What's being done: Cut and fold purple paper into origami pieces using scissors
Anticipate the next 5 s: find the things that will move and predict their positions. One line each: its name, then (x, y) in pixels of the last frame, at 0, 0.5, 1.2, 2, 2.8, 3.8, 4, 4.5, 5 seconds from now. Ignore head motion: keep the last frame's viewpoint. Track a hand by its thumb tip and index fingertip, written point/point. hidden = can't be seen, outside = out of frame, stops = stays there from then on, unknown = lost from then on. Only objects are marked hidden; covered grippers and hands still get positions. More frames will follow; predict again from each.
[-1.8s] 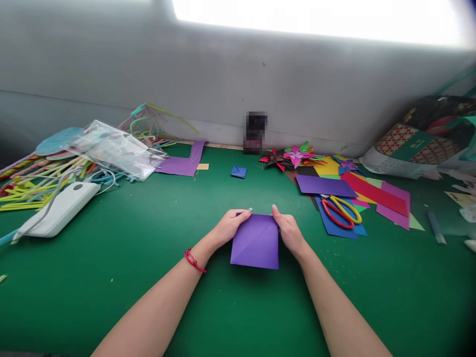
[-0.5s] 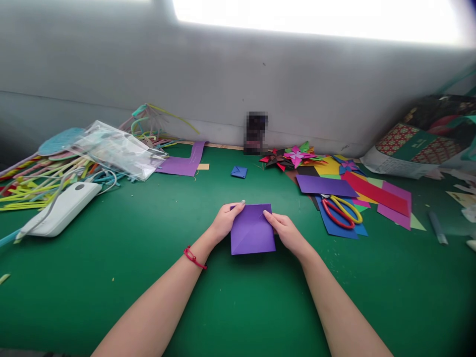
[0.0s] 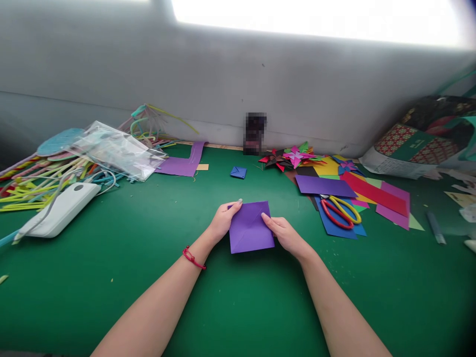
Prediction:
creased purple paper square: (251, 227) (249, 222) (250, 221) (245, 217) (257, 237) (259, 239) (259, 238) (258, 241) (260, 235)
left hand: (243, 201)/(243, 213) (239, 198)/(241, 209) (239, 198)/(239, 210) (235, 195)/(234, 208) (251, 209)/(249, 224) (259, 225)/(257, 225) (258, 220)/(259, 225) (251, 213)/(248, 228) (252, 209)/(250, 221)
right hand: (264, 215)/(261, 233) (264, 215)/(253, 236) (264, 215)/(251, 237) (261, 220)/(255, 235) (266, 212)/(266, 224) (266, 214)/(266, 222) (266, 214)/(266, 223) (264, 217)/(263, 225) (269, 211)/(268, 219)

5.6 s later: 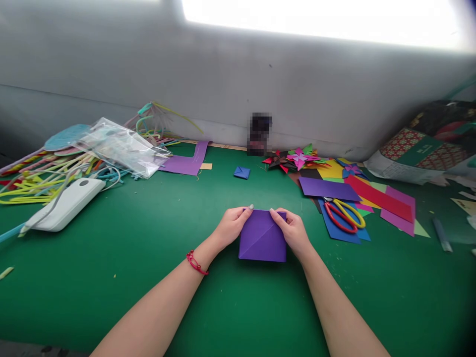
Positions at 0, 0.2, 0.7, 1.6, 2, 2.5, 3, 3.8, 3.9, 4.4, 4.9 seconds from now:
left hand: (254, 208)/(245, 223) (253, 207)/(245, 223) (255, 209)/(249, 223) (256, 210)/(253, 224) (255, 210)/(251, 226) (255, 212)/(256, 225) (255, 210)/(255, 223) (253, 206)/(253, 205) (254, 209)/(253, 205) (254, 209)/(252, 210) (254, 209)/(251, 212)
right hand: (273, 213)/(272, 222) (272, 213)/(272, 222) (269, 219)/(269, 227) (271, 217)/(275, 228) (270, 218)/(276, 228) (270, 218)/(277, 229) (271, 218)/(275, 229) (276, 213)/(281, 225) (276, 214)/(281, 225) (272, 216)/(276, 225) (271, 216)/(277, 226)

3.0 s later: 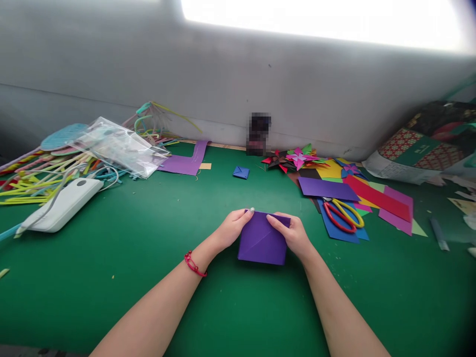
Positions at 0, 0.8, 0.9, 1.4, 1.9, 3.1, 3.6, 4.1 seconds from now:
creased purple paper square: (264, 238) (268, 232) (268, 231) (266, 233) (266, 233) (263, 237) (260, 259) (261, 265)
left hand: (255, 210)/(254, 223) (253, 206)/(253, 205) (254, 209)/(253, 205) (254, 209)/(252, 210) (254, 209)/(250, 212) (254, 210)/(250, 213) (259, 226)/(257, 228) (260, 229)/(258, 231)
right hand: (271, 218)/(275, 229) (276, 213)/(281, 225) (276, 214)/(281, 225) (272, 216)/(276, 225) (271, 216)/(276, 226) (272, 216)/(270, 224) (271, 226)/(266, 231) (268, 231)/(266, 237)

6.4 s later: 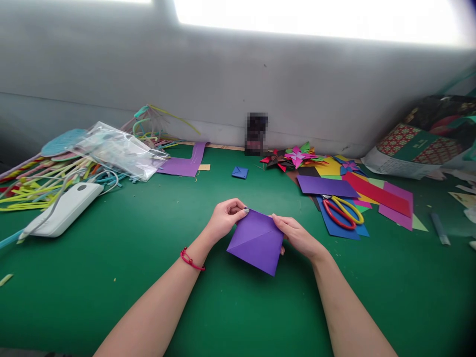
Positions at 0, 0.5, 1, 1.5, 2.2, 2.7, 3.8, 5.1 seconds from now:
creased purple paper square: (257, 241) (255, 238) (255, 239) (254, 238) (255, 232) (255, 232) (252, 227) (252, 227)
left hand: (249, 211)/(246, 213) (248, 209)/(244, 210) (248, 209)/(244, 211) (247, 208)/(243, 210) (245, 205)/(241, 208) (245, 205)/(242, 207) (242, 203)/(240, 207) (242, 202)/(239, 205)
right hand: (273, 217)/(262, 229) (275, 218)/(259, 217) (277, 213)/(258, 221) (274, 214)/(275, 233) (271, 216)/(269, 235) (272, 215)/(266, 230) (267, 220)/(261, 229) (275, 212)/(264, 218)

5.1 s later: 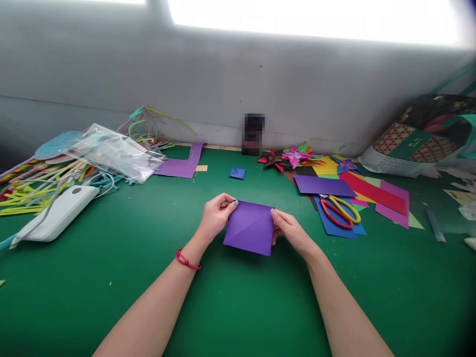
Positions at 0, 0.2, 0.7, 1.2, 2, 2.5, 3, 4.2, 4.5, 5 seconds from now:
creased purple paper square: (250, 228) (253, 235) (250, 235) (251, 234) (247, 219) (245, 215) (246, 215) (248, 214) stops
left hand: (239, 203)/(237, 206) (243, 207)/(241, 210) (243, 208)/(240, 209) (243, 207)/(240, 209) (234, 199)/(231, 203) (231, 197)/(228, 200) (231, 196)/(229, 199) (234, 196)/(232, 199) stops
right hand: (272, 212)/(262, 219) (275, 210)/(260, 208) (271, 214)/(269, 230) (272, 211)/(259, 215) (263, 220)/(263, 232) (261, 224)/(266, 234) (260, 224)/(257, 231) (262, 218)/(261, 230) (269, 209)/(270, 233) (263, 214)/(267, 229)

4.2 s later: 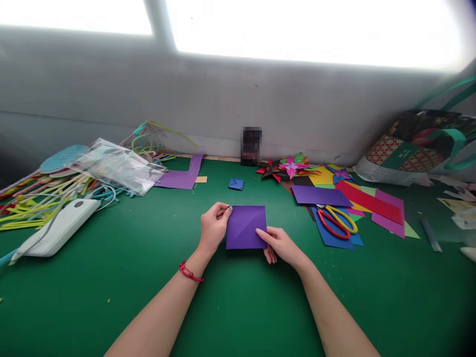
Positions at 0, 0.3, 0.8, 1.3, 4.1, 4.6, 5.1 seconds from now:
creased purple paper square: (246, 227) (249, 228) (248, 229) (250, 229) (227, 222) (247, 230) (254, 226)
left hand: (232, 210)/(230, 212) (235, 210)/(233, 213) (235, 210)/(233, 213) (236, 210)/(235, 213) (236, 213)/(239, 215) (233, 208)/(232, 211) (247, 217)/(244, 214)
right hand: (259, 231)/(259, 243) (266, 222)/(267, 246) (260, 227)/(264, 242) (262, 226)/(266, 240) unknown

